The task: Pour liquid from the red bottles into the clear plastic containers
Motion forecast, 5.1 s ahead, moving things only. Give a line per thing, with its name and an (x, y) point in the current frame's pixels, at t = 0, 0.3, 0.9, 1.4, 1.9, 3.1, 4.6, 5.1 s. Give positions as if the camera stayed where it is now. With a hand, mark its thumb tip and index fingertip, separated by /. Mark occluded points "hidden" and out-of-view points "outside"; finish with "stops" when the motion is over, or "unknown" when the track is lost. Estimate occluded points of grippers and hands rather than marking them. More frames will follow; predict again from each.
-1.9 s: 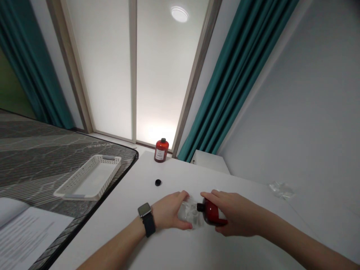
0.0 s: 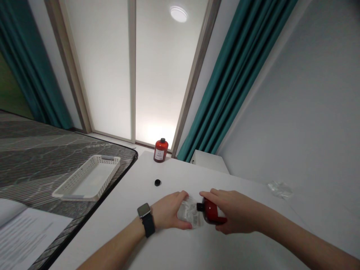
red bottle with white label: (214, 212) (214, 212) (214, 212) (213, 212) (214, 208) (213, 193) (214, 196) (214, 196)
left hand: (190, 230)/(189, 201) (190, 230)/(189, 201) (190, 229)/(189, 201) (190, 229)/(189, 202) (188, 225)/(190, 199) (196, 225)/(196, 197) stops
right hand: (222, 230)/(200, 196) (222, 230)/(200, 196) (221, 230)/(201, 196) (220, 230)/(202, 197) (220, 226)/(209, 198) (215, 199)/(212, 182) (220, 201)/(210, 186) (221, 202)/(208, 188)

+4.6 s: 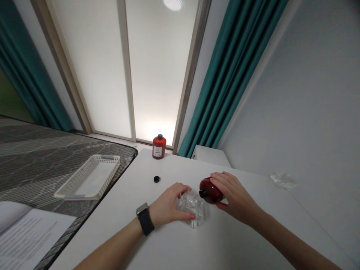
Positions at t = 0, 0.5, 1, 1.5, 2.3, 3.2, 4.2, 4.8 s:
red bottle with white label: (213, 191) (214, 191) (215, 189) (217, 187) (217, 185) stops

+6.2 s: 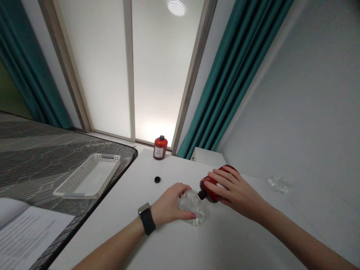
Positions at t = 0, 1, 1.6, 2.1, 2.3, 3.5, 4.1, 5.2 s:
right hand: (217, 192)/(206, 185) (217, 190)/(205, 185) (218, 190)/(205, 186) (219, 188)/(205, 186) (219, 188)/(205, 186) (220, 189)/(205, 187) (220, 188)/(206, 187) (221, 186)/(205, 187)

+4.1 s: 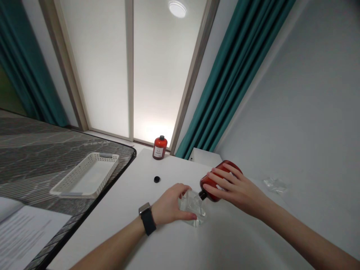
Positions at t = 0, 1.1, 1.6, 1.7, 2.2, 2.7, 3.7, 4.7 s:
red bottle with white label: (220, 181) (221, 179) (221, 178) (221, 178) (219, 181) (217, 184) (217, 183) (204, 181)
right hand: (220, 188)/(206, 187) (221, 186)/(205, 186) (220, 184)/(205, 187) (220, 184)/(205, 187) (218, 187)/(205, 184) (220, 191)/(208, 180) (217, 186)/(220, 171) (204, 185)/(206, 173)

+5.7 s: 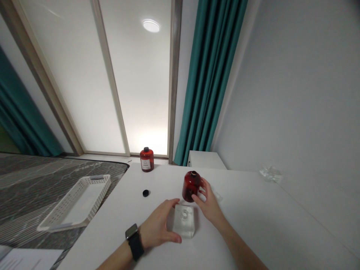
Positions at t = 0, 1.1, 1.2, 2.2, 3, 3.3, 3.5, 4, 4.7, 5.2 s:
red bottle with white label: (191, 187) (191, 186) (191, 186) (191, 186) (191, 186) (189, 186) (188, 186) (184, 187) (172, 183) (166, 182)
small black bottle cap: (146, 193) (145, 193) (149, 192) (192, 202) (207, 187) (205, 188) (203, 189) (202, 188) (198, 189) (195, 192)
left hand: (184, 241)/(181, 202) (146, 197)/(149, 194) (148, 196)/(152, 193) (191, 205)/(197, 202) (191, 188)/(188, 171) (189, 187)/(187, 172) (186, 188)/(185, 174) (186, 188)/(184, 173) (170, 174)/(168, 169) (170, 181)/(160, 168)
right hand: (194, 195)/(201, 179) (198, 195)/(204, 180) (199, 195)/(204, 180) (196, 206)/(195, 202) (207, 188)/(210, 182) (205, 190)/(208, 183) (204, 190)/(207, 183) (204, 189)/(204, 188) (202, 189)/(199, 188) (196, 193)/(196, 189)

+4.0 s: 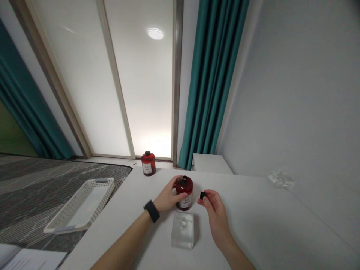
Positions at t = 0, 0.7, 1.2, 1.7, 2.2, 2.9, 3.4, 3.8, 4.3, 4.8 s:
red bottle with white label: (184, 193) (172, 189) (166, 187) (169, 187) (172, 190) (173, 190) (172, 190) (174, 191) stops
small black bottle cap: (203, 195) (199, 196) (194, 199) (184, 188) (176, 186) (177, 188) (175, 187) (178, 188) stops
left hand: (187, 195)/(184, 178) (169, 179)/(168, 173) (169, 186)/(160, 172) (173, 196)/(167, 177) (175, 201)/(170, 179) (176, 202)/(171, 179) (175, 201)/(171, 180) (177, 204)/(173, 180) stops
right hand: (205, 196)/(205, 194) (202, 196)/(200, 194) (196, 200)/(197, 195) (188, 192)/(185, 185) (181, 189)/(174, 185) (182, 192)/(177, 186) (182, 191)/(174, 185) (183, 189)/(183, 186) (183, 193)/(179, 188) (181, 194)/(178, 191)

